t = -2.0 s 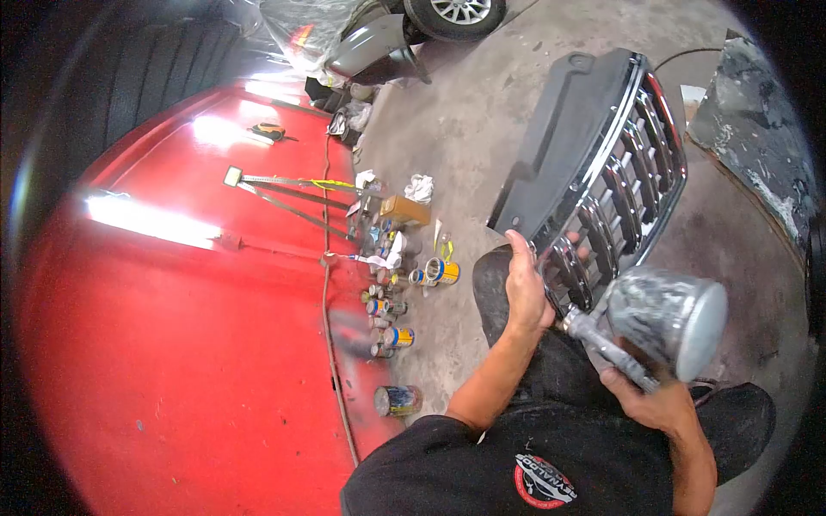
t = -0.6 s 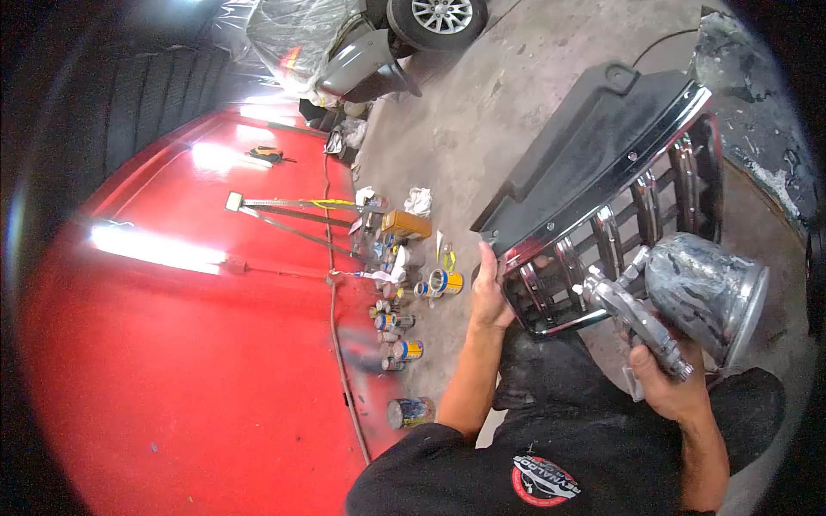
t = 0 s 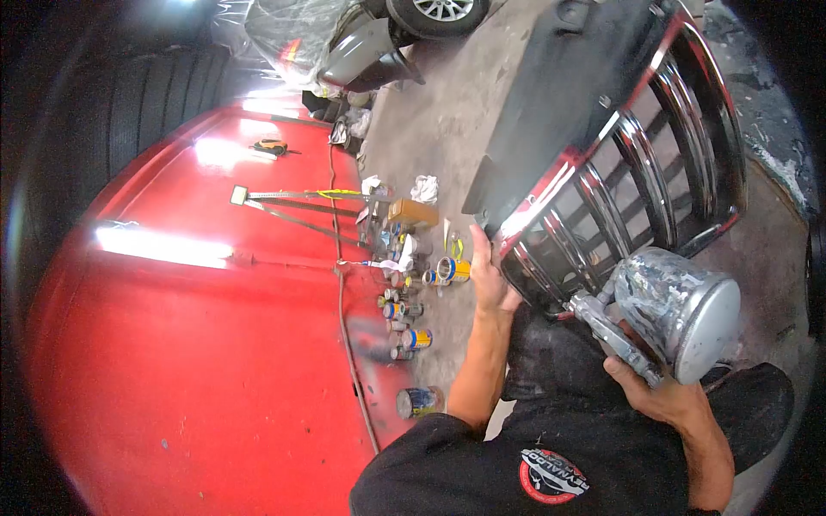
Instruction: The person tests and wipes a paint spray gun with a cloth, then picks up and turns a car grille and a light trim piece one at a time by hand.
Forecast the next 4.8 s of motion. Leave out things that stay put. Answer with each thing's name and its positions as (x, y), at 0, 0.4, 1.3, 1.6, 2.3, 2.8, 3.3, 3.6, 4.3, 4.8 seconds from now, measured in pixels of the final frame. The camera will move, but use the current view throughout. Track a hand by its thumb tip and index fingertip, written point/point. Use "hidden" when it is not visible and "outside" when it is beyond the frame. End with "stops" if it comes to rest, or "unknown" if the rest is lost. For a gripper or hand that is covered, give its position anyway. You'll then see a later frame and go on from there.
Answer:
black and chrome car grille: (609, 155) (580, 132) (551, 153) (548, 152) (587, 153) (579, 142) (618, 160) (621, 180) (622, 188) (595, 183)
metal paint spray gun with cup: (654, 322) (651, 322) (646, 329) (638, 335) (645, 334) (636, 336) (675, 332) (673, 325) (692, 313) (727, 307)
left hand: (474, 225)/(518, 209) (448, 224)/(497, 201) (447, 234)/(501, 203) (458, 237)/(508, 210) (483, 232)/(538, 211) (477, 228)/(524, 213) (505, 230)/(553, 217) (519, 231)/(565, 222) (531, 255)/(563, 252) (516, 240)/(549, 239)
right hand: (609, 368)/(619, 324) (611, 368)/(623, 333) (600, 370)/(621, 331) (596, 378)/(614, 337) (600, 376)/(612, 339) (592, 381)/(605, 334) (610, 376)/(627, 327) (617, 364)/(635, 320) (634, 354)/(653, 313) (663, 328)/(687, 290)

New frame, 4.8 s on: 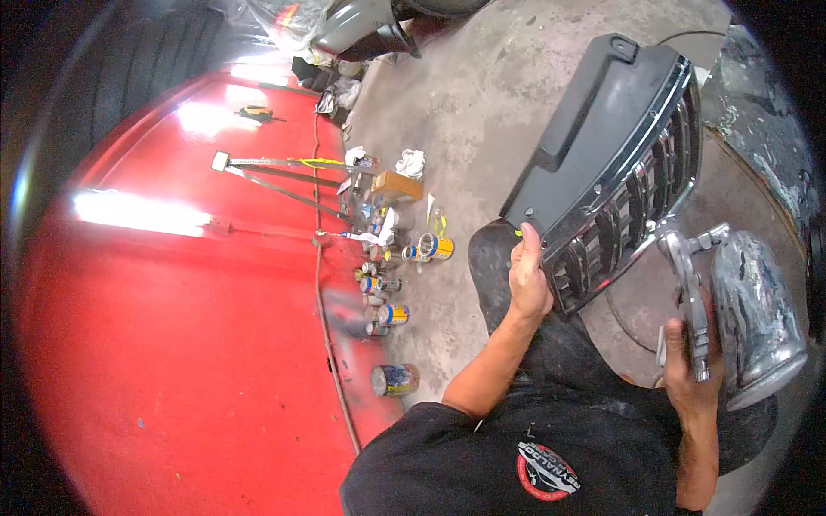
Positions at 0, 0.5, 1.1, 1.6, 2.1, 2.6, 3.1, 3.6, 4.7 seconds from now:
black and chrome car grille: (613, 174) (584, 154) (579, 151) (576, 142) (588, 129) (622, 158) (590, 141) (572, 151) (595, 164)
metal paint spray gun with cup: (729, 312) (663, 309) (664, 309) (662, 306) (666, 306) (698, 308) (680, 295) stops
white wiping cloth: (661, 346) hidden hidden hidden hidden (645, 384) hidden hidden hidden
left hand: (527, 221)/(560, 224) (529, 219)/(537, 211) (516, 219)/(530, 211) (500, 229)/(513, 214) (475, 222)/(506, 210) (504, 233)/(527, 230) (497, 230)/(512, 224) (500, 223)/(513, 215) (501, 222)/(518, 229)
right hand: (669, 325)/(691, 290) (622, 339)/(634, 309) (618, 343)/(635, 306) (618, 343)/(636, 311) (622, 344)/(638, 313) (645, 356)/(650, 323) (631, 330)/(650, 301) (639, 323)/(650, 303) (641, 324)/(657, 295)

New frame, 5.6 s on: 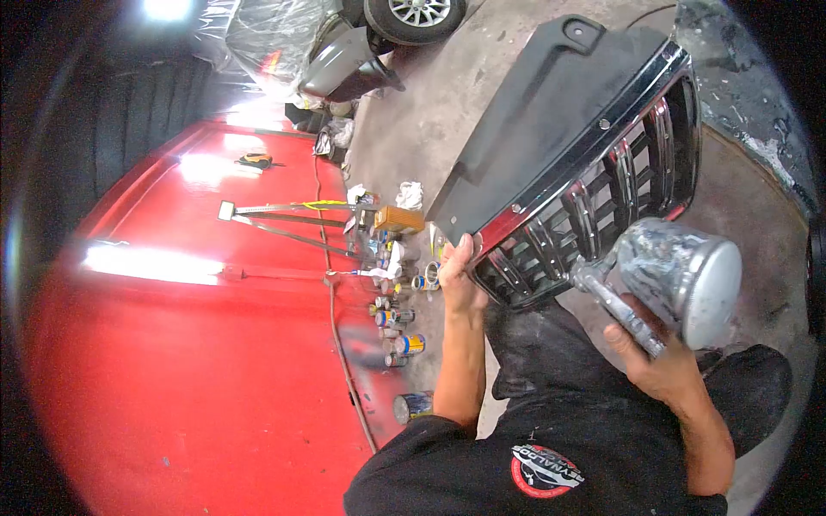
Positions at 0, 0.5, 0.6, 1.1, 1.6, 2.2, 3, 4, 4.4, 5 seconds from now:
black and chrome car grille: (577, 168) (584, 170) (587, 174) (535, 165) (527, 165) (544, 150) (543, 151) (512, 154) (506, 154) (514, 150)
metal paint spray gun with cup: (658, 290) (673, 311) (687, 307) (653, 286) (671, 268) (642, 295) (631, 304) (644, 309) (635, 309) (696, 265)
left hand: (462, 241)/(482, 239) (455, 240)/(465, 228) (458, 239)/(469, 223) (429, 237)/(452, 232) (423, 246)/(440, 233) (425, 243)/(452, 226) (431, 253)/(453, 231) (439, 252)/(450, 233) (434, 249)/(456, 230) (419, 249)/(442, 229)
right hand: (612, 333)/(625, 301) (608, 363)/(622, 310) (622, 351)/(639, 298) (612, 318)/(627, 285) (624, 300)/(638, 277) (599, 336)/(611, 299) (591, 343)/(602, 302) (589, 347)/(607, 308) (591, 340)/(609, 302) (638, 289)/(650, 267)

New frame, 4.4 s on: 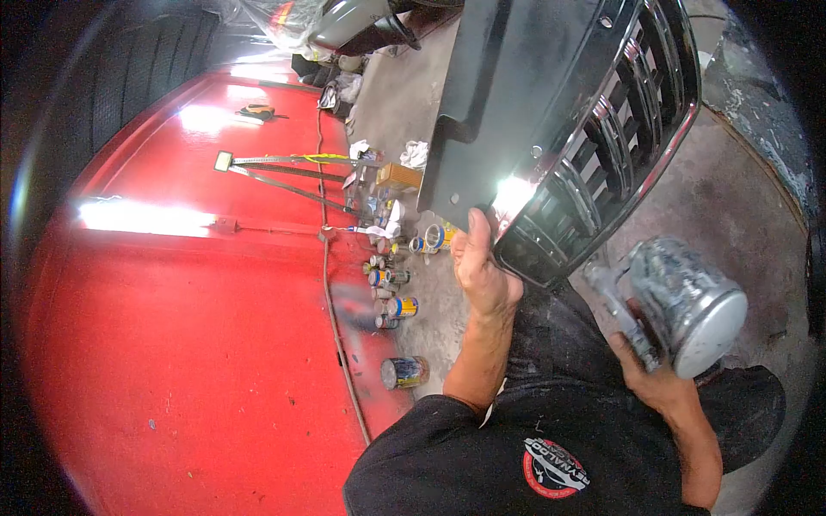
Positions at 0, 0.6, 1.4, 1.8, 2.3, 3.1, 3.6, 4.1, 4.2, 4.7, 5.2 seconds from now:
black and chrome car grille: (561, 123) (566, 121) (576, 129) (581, 140) (597, 169) (575, 170) (583, 192) (589, 205) (590, 209) (606, 233) (599, 225)
metal paint spray gun with cup: (665, 310) (727, 278) (772, 265) (760, 251) (801, 265) (743, 239) (777, 235) stops
white wiping cloth: hidden hidden (711, 318) (707, 317) (739, 310) (707, 324) (732, 304) (731, 308) (730, 315) (727, 313) (733, 322)
left hand: (467, 215)/(494, 196) (448, 213)/(476, 193) (445, 227)/(482, 212) (451, 224)/(481, 204) (469, 225)/(497, 220) (450, 204)/(479, 211) (462, 211)/(479, 212) (473, 215)/(490, 219) (475, 214)/(500, 222) (495, 224)/(518, 233) (491, 223)/(514, 232)
right hand: (619, 335)/(638, 298) (673, 291)/(681, 269) (731, 266)/(736, 249) (724, 261)/(729, 239) (773, 258)/(753, 256) (709, 261)/(710, 245) (747, 240)/(742, 225) (744, 244)/(741, 232) (742, 250)/(734, 239) (750, 241)/(740, 246) (746, 249)/(735, 240)

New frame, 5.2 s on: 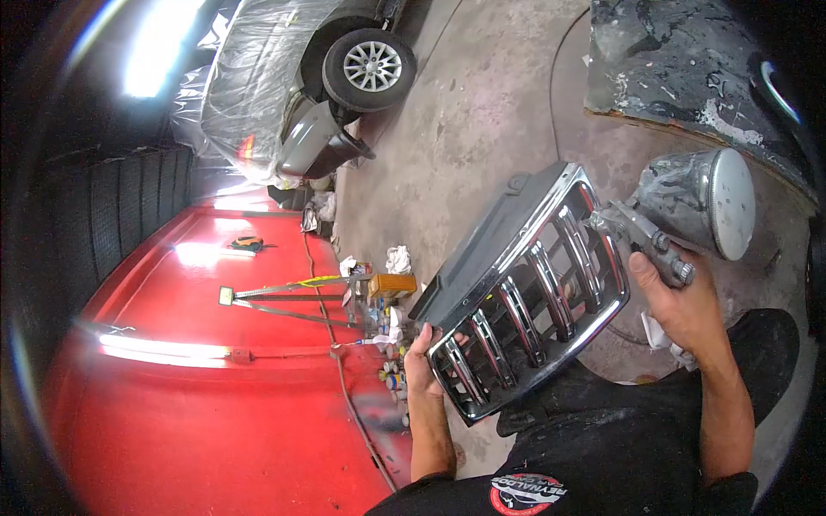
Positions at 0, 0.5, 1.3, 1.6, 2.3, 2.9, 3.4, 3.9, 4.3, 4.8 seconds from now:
black and chrome car grille: (523, 290) (501, 284) (489, 265) (481, 263) (469, 260) (468, 256) (467, 244) (458, 246) (450, 244) (442, 210)
metal paint spray gun with cup: (675, 217) (664, 225) (649, 248) (621, 273) (634, 266) (635, 268) (620, 287) (626, 287) (643, 299) (582, 361)
left hand: (424, 325)/(447, 326) (404, 327)/(425, 327) (395, 321)/(418, 318) (396, 326)/(414, 324) (385, 337)/(404, 329) (376, 338)/(398, 327) (385, 331)/(399, 326) (380, 339)/(404, 325) (383, 350)/(407, 332) (390, 314)/(413, 286)
right hand: (636, 258)/(635, 248) (627, 272)/(627, 254) (615, 301)/(629, 274) (597, 335)/(611, 299) (599, 316)/(613, 290) (602, 321)/(618, 297) (586, 349)/(600, 317) (583, 339)/(598, 306) (600, 340)/(616, 314) (550, 404)/(562, 366)

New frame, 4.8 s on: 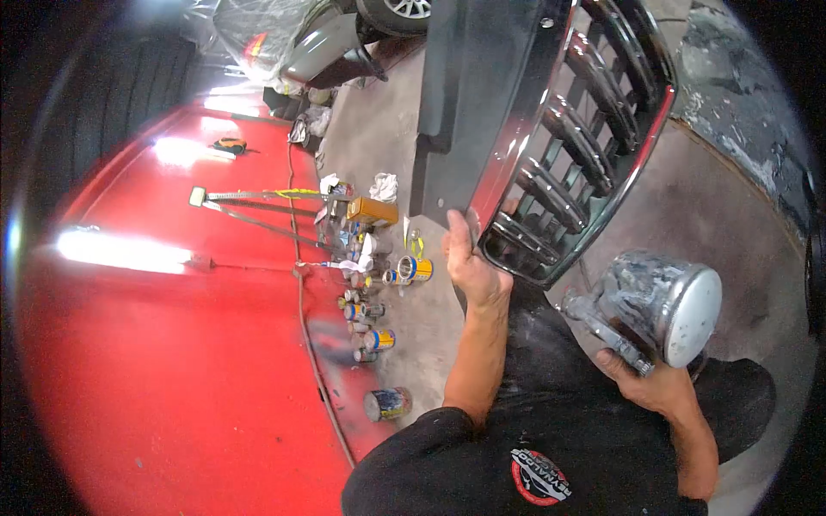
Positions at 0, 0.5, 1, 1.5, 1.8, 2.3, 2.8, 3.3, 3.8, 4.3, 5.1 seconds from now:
black and chrome car grille: (542, 116) (537, 113) (563, 107) (587, 106) (592, 122) (586, 147) (582, 187) (556, 182) (553, 198) (550, 197) (561, 200)
metal paint spray gun with cup: (643, 316) (713, 285) (730, 283) (700, 281) (749, 262) (763, 261) (778, 271) (719, 257) (743, 267) (719, 270) (728, 277)
white wiping cloth: hidden (650, 357) (666, 353) (686, 343) (698, 336) (711, 332) (716, 318) hidden hidden hidden hidden
left hand: (441, 215)/(477, 190) (439, 217)/(468, 188) (451, 221)/(478, 213) (453, 220)/(492, 200) (444, 232)/(485, 210) (443, 242)/(479, 224) (458, 254)/(467, 269) (424, 256)/(442, 269) (437, 254)/(445, 281) (429, 255)/(442, 272) (451, 248)/(465, 275)
right hand: (606, 356)/(617, 318) (660, 309)/(669, 294) (677, 302)/(682, 290) (665, 315)/(674, 289) (706, 280)/(711, 258) (729, 271)/(725, 255) (741, 267)/(733, 264) (683, 276)/(685, 266) (704, 270)/(710, 247) (676, 289)/(682, 263) (679, 297)/(686, 270)

